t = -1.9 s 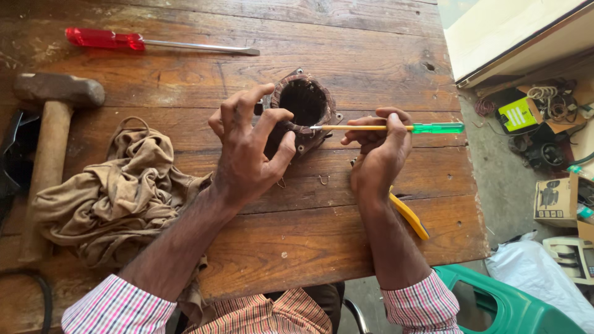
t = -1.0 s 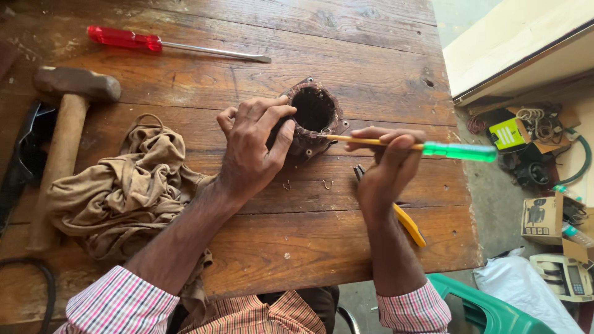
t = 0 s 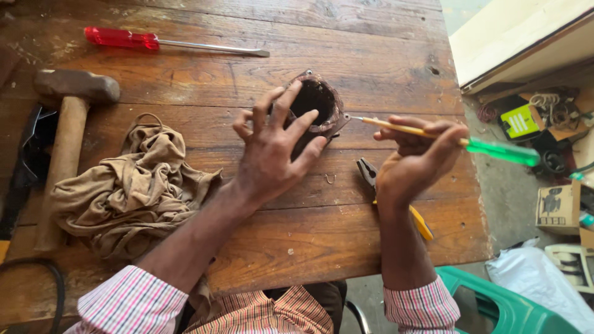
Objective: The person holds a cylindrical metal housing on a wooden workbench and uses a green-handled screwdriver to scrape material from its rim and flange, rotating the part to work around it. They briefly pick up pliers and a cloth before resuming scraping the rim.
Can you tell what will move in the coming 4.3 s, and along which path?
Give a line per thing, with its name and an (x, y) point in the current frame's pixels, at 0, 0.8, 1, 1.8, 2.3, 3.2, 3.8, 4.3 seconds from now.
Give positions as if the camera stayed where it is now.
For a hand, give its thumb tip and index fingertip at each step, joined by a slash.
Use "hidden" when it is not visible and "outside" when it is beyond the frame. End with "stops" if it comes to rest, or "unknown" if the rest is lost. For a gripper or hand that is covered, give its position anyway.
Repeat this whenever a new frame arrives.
green-handled screwdriver with yellow shaft: (442, 137) (417, 127) (417, 131) (424, 157) (441, 163) (414, 148) (407, 154) (412, 149)
left hand: (322, 144)/(310, 118) (316, 149)/(320, 139) (309, 152)/(309, 141) (318, 150)/(276, 92) (318, 149)/(275, 89) (315, 148)/(265, 81) (315, 150)/(269, 79) (316, 150)/(268, 77)
right hand: (466, 134)/(433, 122) (417, 114)/(410, 111) (422, 116)/(406, 115) (406, 150)/(395, 149) (425, 159)/(405, 141) (394, 143)/(378, 132) (373, 139)/(353, 134) (384, 139)/(368, 134)

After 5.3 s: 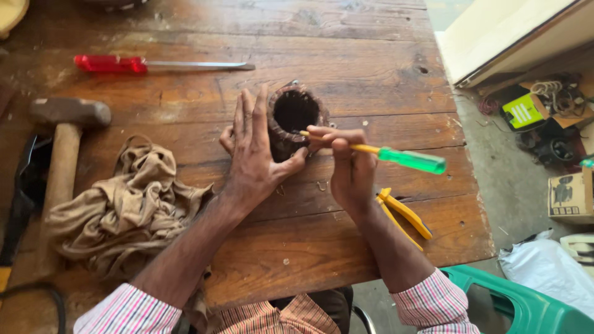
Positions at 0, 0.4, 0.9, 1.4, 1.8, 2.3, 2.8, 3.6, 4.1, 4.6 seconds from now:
cylindrical metal motor housing with copper windings: (295, 119) (298, 118) (304, 119) (305, 119) (305, 118) (306, 118) (311, 118) (307, 119) stops
green-handled screwdriver with yellow shaft: (371, 149) (399, 151) (397, 168) (384, 187) (385, 188) (386, 190) (387, 197) (390, 189) (368, 209) (395, 171)
left hand: (307, 156)/(260, 89) (311, 155)/(266, 90) (319, 159)/(271, 92) (319, 157)/(273, 92) (319, 157)/(273, 93) (320, 157)/(273, 92) (326, 160)/(276, 94) (321, 159)/(272, 93) stops
right hand: (340, 142)/(330, 137) (355, 134)/(362, 124) (347, 155)/(356, 145) (336, 159)/(346, 155) (335, 162)/(343, 156) (335, 162)/(343, 157) (328, 162)/(340, 159) (335, 159)/(345, 156) (319, 172)/(329, 164) (338, 155)/(344, 150)

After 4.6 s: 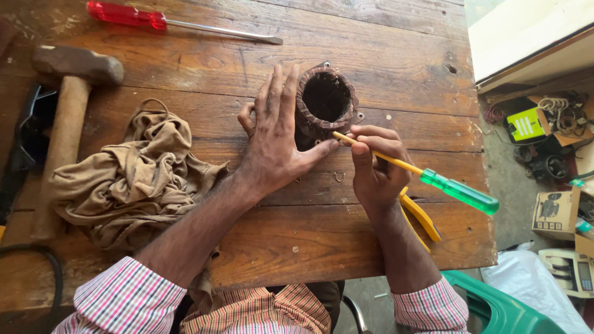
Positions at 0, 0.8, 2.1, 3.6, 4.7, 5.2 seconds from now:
cylindrical metal motor housing with copper windings: (325, 104) (322, 103) (293, 107) (300, 132) (322, 123) (321, 123)
green-handled screwdriver with yellow shaft: (413, 170) (422, 129) (350, 177) (414, 194) (389, 186) (402, 152)
left hand: (334, 148)/(291, 71) (330, 148)/(290, 71) (308, 143)/(275, 64) (297, 192)/(299, 106) (324, 176)/(326, 96) (321, 177)/(326, 97)
right hand: (356, 147)/(363, 142) (387, 130)/(379, 126) (331, 158)/(341, 148) (368, 164)/(372, 142) (331, 162)/(342, 159) (332, 147)/(339, 144)

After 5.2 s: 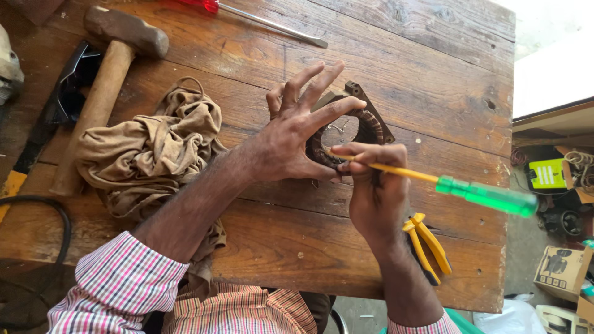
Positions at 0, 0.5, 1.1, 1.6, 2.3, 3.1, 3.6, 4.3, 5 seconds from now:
cylindrical metal motor housing with copper windings: (347, 133) (349, 129) (329, 120) (322, 122) (331, 111) (333, 115) stops
green-handled screwdriver with yellow shaft: (427, 178) (423, 191) (406, 214) (424, 206) (413, 199) (426, 222) (430, 234) (414, 241) (464, 221)
left hand: (336, 186)/(359, 107) (343, 177)/(355, 97) (315, 122)/(307, 92) (311, 158)/(318, 84) (334, 149)/(323, 71) (344, 154)/(321, 80) stops
right hand: (356, 159)/(364, 157) (365, 162)/(376, 155) (367, 177)/(376, 157) (372, 172)/(374, 159) (400, 163)/(399, 143) (385, 174)/(401, 176) (386, 177)/(405, 178) (374, 174)/(394, 175) (410, 172)/(421, 166)

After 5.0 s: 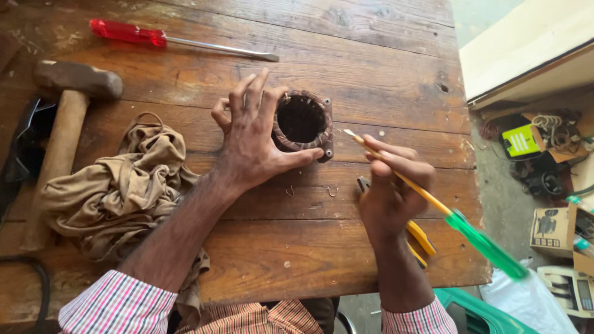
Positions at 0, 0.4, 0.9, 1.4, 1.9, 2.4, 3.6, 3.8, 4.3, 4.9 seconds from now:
green-handled screwdriver with yellow shaft: (434, 202) (419, 174) (426, 171) (429, 167) (440, 173) (438, 180) (430, 195) (410, 176) (413, 167) (411, 171)
right hand: (377, 166)/(387, 157) (360, 146)/(367, 146) (366, 146)/(372, 144) (368, 142)/(372, 140) (376, 145)/(380, 140) (377, 150)/(377, 144) (373, 153)/(370, 147) (352, 147)/(352, 140) stops

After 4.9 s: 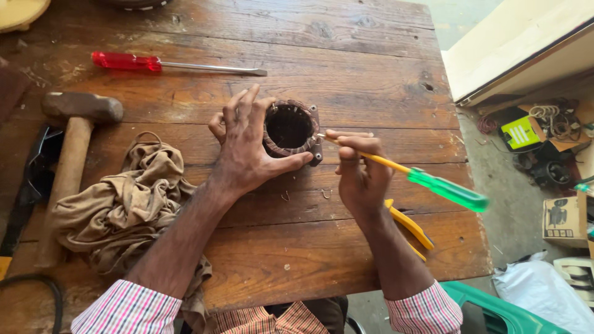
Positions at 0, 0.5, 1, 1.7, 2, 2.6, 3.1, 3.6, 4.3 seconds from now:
green-handled screwdriver with yellow shaft: (402, 169) (387, 171) (394, 167) (411, 160) (398, 159) (378, 168) (391, 166) (395, 150) (405, 138)
left hand: (308, 165)/(273, 102) (309, 164)/(273, 102) (310, 165)/(276, 103) (311, 164)/(275, 101) (308, 151)/(294, 136) (310, 139)/(296, 136) (294, 130)/(287, 130) (296, 120)/(289, 108) (301, 119)/(293, 106)
right hand: (345, 147)/(343, 142) (338, 148)/(337, 144) (342, 149)/(339, 145) (359, 143)/(357, 138) (348, 140)/(347, 135) (335, 141)/(339, 136) (343, 144)/(343, 138) (341, 139)/(339, 136) (344, 135)/(341, 132)

